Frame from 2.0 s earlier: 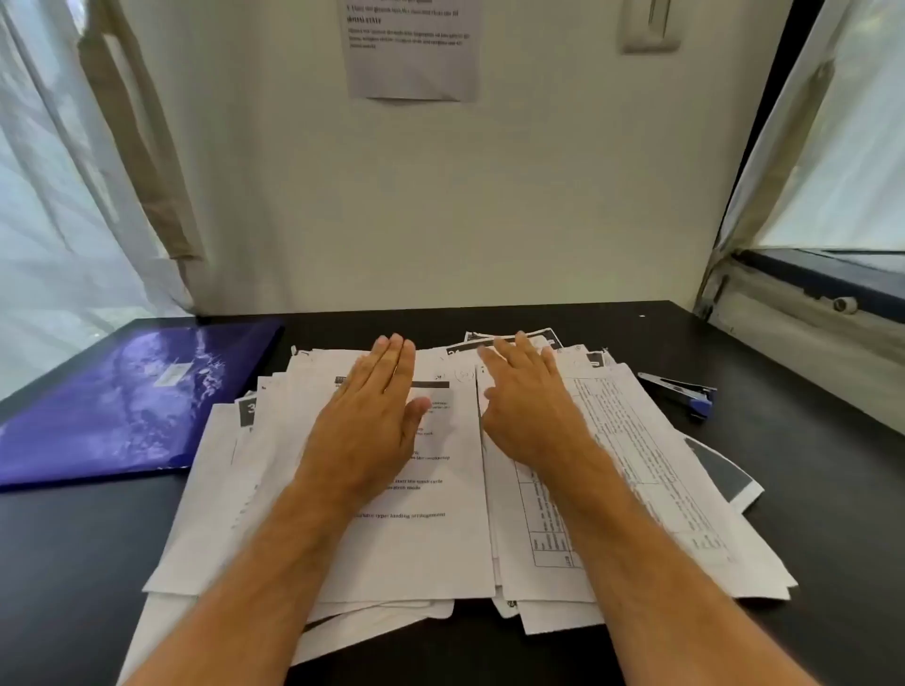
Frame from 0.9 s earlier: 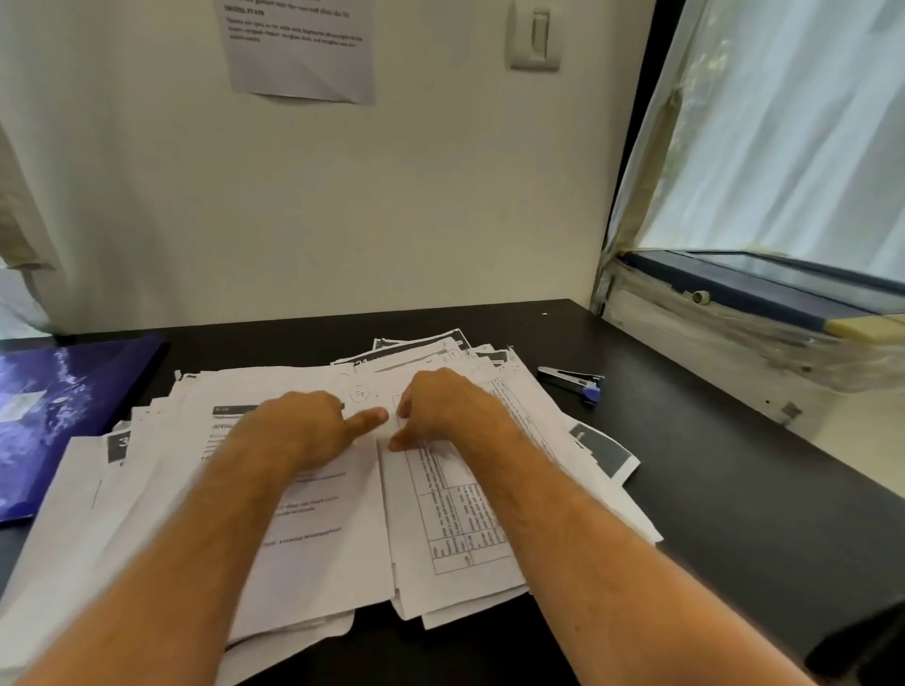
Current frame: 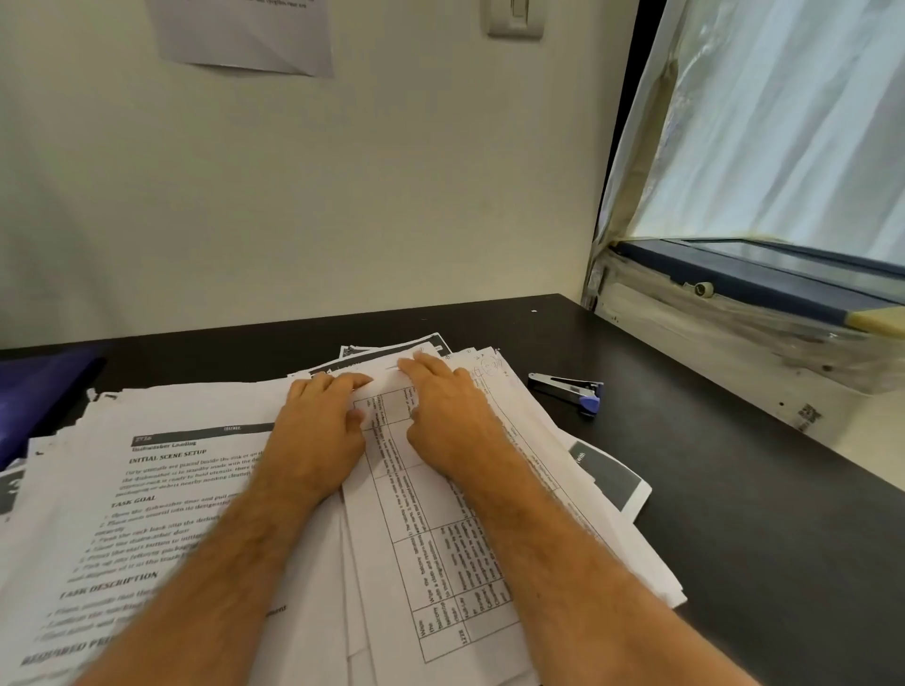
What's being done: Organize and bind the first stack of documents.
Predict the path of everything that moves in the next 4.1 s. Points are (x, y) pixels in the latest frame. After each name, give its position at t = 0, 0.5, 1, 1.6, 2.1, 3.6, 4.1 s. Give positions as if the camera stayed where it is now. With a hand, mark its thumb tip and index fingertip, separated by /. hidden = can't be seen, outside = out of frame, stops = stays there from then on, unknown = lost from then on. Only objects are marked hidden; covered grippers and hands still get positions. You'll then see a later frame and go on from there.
printed sheets with tables: (474, 523) (467, 537) (473, 538) (474, 526) (480, 530) (480, 506) (486, 528)
left hand: (366, 408)/(362, 376) (347, 386)/(351, 383) (344, 385)/(332, 369) (362, 373)/(384, 396) (359, 405)/(335, 385) (369, 378)/(374, 388) (339, 369)/(351, 383)
right hand: (410, 417)/(400, 355) (398, 431)/(411, 422) (434, 426)/(416, 424) (413, 411)/(415, 400) (441, 426)/(429, 427) (415, 384)/(400, 344) (437, 407)/(418, 407)

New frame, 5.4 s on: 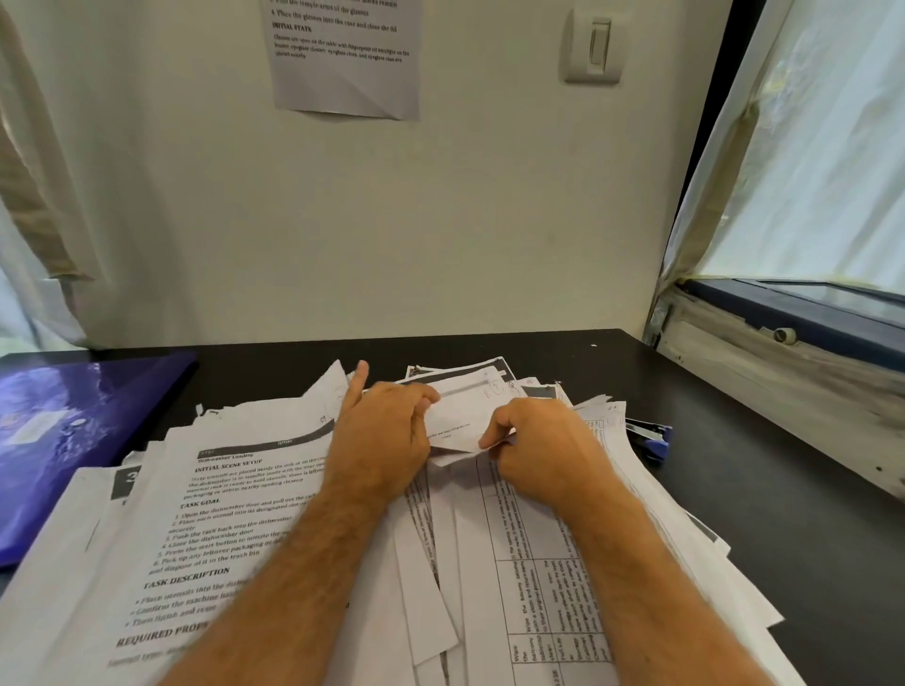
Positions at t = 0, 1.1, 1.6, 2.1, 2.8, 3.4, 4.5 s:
printed sheets with tables: (580, 566) (486, 578) stops
printed dishwasher task sheets: (254, 537) (270, 554) (275, 564) (276, 609) (279, 603) (283, 614) (276, 619)
left hand: (432, 400)/(437, 392) (268, 489)/(185, 431) (186, 448)/(142, 408) (238, 435)/(256, 458) (188, 424)/(194, 413) (205, 427)/(206, 421) (198, 422)/(203, 421)
right hand: (500, 444)/(484, 443) (417, 469)/(409, 456) (328, 497)/(309, 489) (305, 470)/(300, 466) (297, 470)/(281, 445) (303, 492)/(283, 488) (289, 481)/(284, 485)

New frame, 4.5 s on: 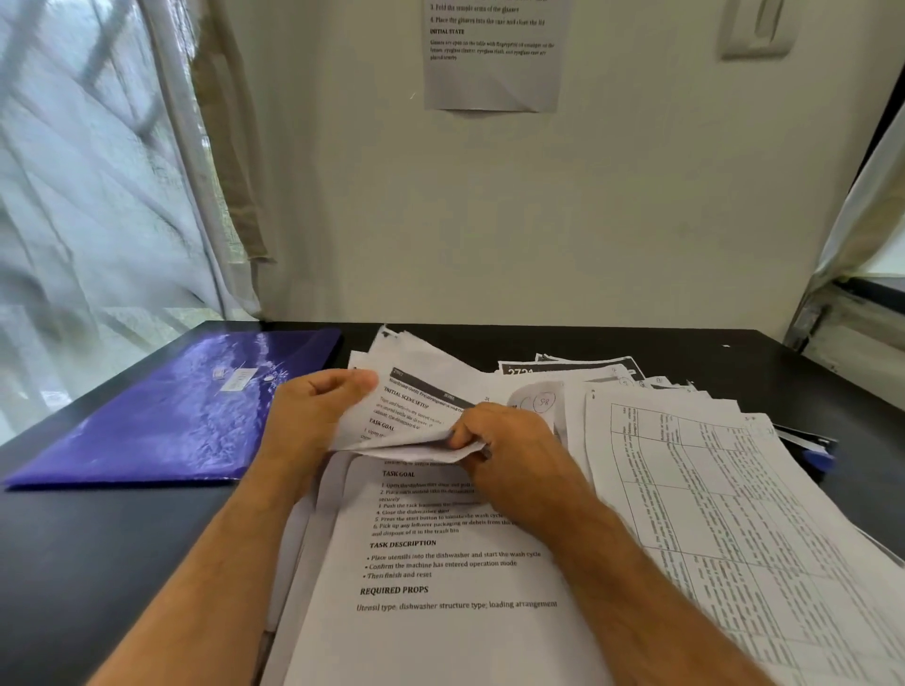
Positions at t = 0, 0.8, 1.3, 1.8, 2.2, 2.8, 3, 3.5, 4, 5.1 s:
printed sheets with tables: (728, 530) (728, 530) (728, 530) (728, 530) (728, 530) (728, 530) (728, 530) (725, 454) (722, 402) (739, 441)
printed dishwasher task sheets: (452, 554) (453, 559) (451, 536) (448, 543) (471, 520) (459, 525) stops
printed wardrobe task document: hidden (408, 396) (368, 389) (385, 376) (436, 337) (673, 344) (712, 452) (724, 552) (713, 576) (718, 580)
left hand: (378, 384)/(379, 384) (331, 363)/(328, 367) (307, 330)/(317, 325) (364, 354)/(345, 336) (482, 478)/(470, 447) (528, 459)/(504, 448) (568, 413)/(575, 415) (632, 451)/(588, 403) (585, 396)/(587, 398) (614, 416)/(584, 370)
right hand: (452, 442)/(448, 445) (453, 441)/(452, 440) (447, 411)/(452, 359) (426, 327)/(419, 332) (485, 195)/(471, 196) (669, 83)/(647, 88) (705, 271)/(680, 275) (704, 392)/(696, 389) (675, 436)/(663, 424) (681, 453)/(666, 448)

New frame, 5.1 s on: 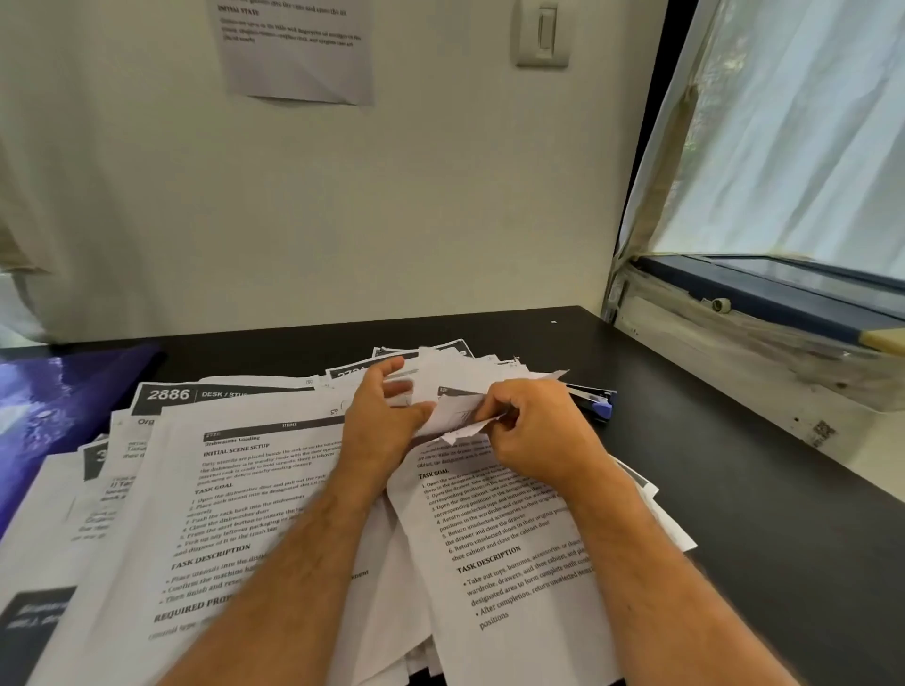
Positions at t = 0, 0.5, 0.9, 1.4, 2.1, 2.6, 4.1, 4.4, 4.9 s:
printed sheets with tables: (467, 410) (455, 412) (452, 402) (446, 410) (439, 409) (439, 369) (421, 335) (426, 336) hidden
printed dishwasher task sheets: (262, 537) (262, 537) (262, 537) (262, 537) (262, 537) (249, 515) (233, 537) stops
printed wardrobe task document: (516, 530) (521, 525) (524, 525) (522, 524) (521, 523) (524, 513) (517, 503) (518, 502) (507, 381)
left hand: (433, 399)/(407, 359) (427, 374)/(412, 371) (421, 390)/(400, 358) (419, 375)/(414, 379) (419, 412)/(382, 372) (393, 349)/(393, 351) (396, 337)/(372, 346) (395, 346)/(400, 351) (304, 165)/(329, 192)
right hand: (487, 424)/(473, 422) (508, 422)/(487, 418) (498, 424)/(480, 416) (498, 425)/(480, 413) (477, 404)/(462, 382) (494, 380)/(483, 374) (479, 370)/(467, 362) (475, 368)/(465, 353) (472, 215)/(458, 213)

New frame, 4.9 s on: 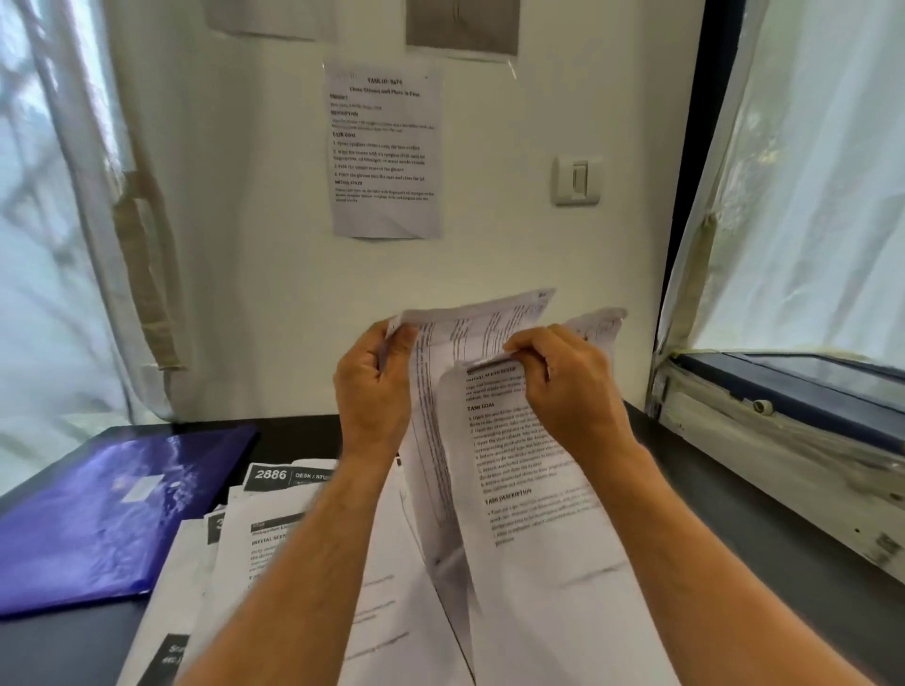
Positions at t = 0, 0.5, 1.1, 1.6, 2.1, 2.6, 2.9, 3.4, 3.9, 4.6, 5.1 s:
printed sheets with tables: (441, 417) (418, 434) hidden hidden hidden hidden hidden hidden hidden hidden hidden
printed dishwasher task sheets: (318, 601) (318, 601) (318, 601) (318, 601) (318, 601) (318, 601) (318, 601) (318, 601) (318, 601) (318, 601) (286, 634)
printed wardrobe task document: (552, 481) (459, 400) (387, 557) (375, 522) (391, 399) (375, 453) (372, 427) (375, 436) (400, 535) (422, 602) (434, 614)
left hand: (408, 323)/(421, 337) (381, 269)/(370, 251) (299, 457)/(299, 455) (318, 504)/(329, 478) (330, 465)/(327, 439) (320, 452)/(321, 435) (319, 449)/(309, 425) (334, 468)/(341, 451) (334, 496)/(336, 476) (396, 514)/(397, 512) (334, 541)/(264, 491)
right hand: (522, 349)/(511, 346) (418, 245)/(413, 245) (422, 476)/(442, 464) (420, 494)/(427, 477) (442, 444)/(442, 425) (420, 445)/(423, 432) (421, 440)/(426, 425) (413, 468)/(421, 448) (435, 538)/(441, 504) (425, 476)/(422, 467) (443, 519)/(428, 515)

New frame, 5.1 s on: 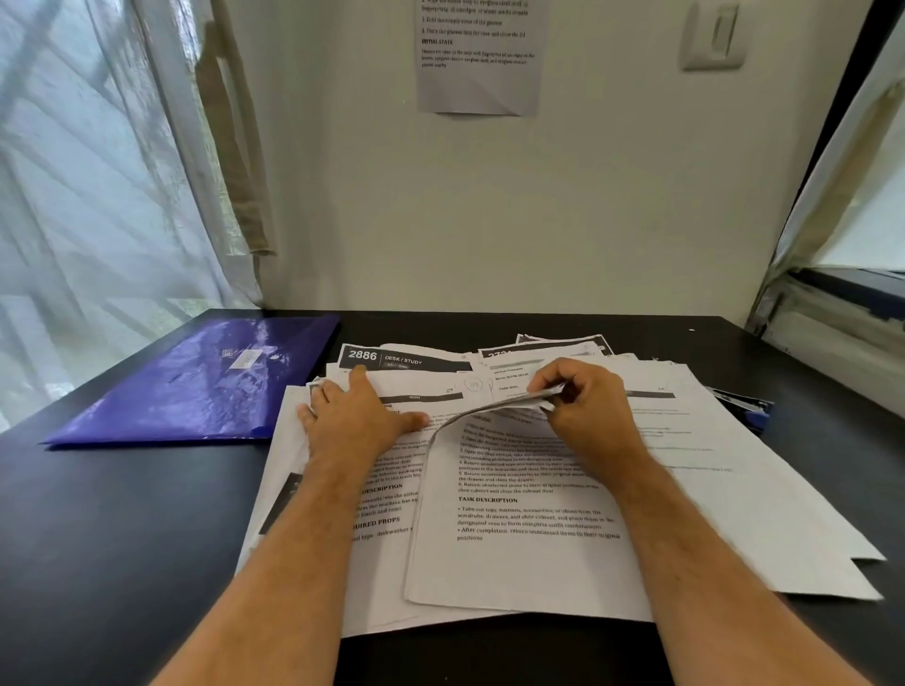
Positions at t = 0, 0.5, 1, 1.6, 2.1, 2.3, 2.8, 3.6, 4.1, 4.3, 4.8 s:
printed dishwasher task sheets: (389, 488) (389, 486) (390, 489) (389, 488) (391, 489) (389, 489) (388, 489) (415, 492) stops
printed wardrobe task document: (530, 488) (526, 494) (524, 498) (523, 500) (521, 500) (522, 499) (522, 496) (540, 471) (667, 489) (650, 491) (622, 513)
left hand: (427, 416)/(358, 366) (432, 377)/(420, 361) (404, 409)/(380, 376) (431, 400)/(426, 396) (387, 369)/(400, 363) (399, 413)/(365, 384) (396, 396)/(399, 382) (445, 348)/(447, 306) (518, 443)/(515, 425) (517, 419)/(519, 397) (520, 386)/(520, 385)
right hand: (541, 403)/(527, 398) (522, 408)/(511, 365) (512, 423)/(500, 411) (509, 417)/(496, 401) (513, 414)/(495, 402) (510, 416)/(496, 402) (510, 418)/(494, 401) (554, 349)/(537, 349) (659, 380)/(653, 365) (647, 372)/(650, 366) (580, 374)/(588, 371)

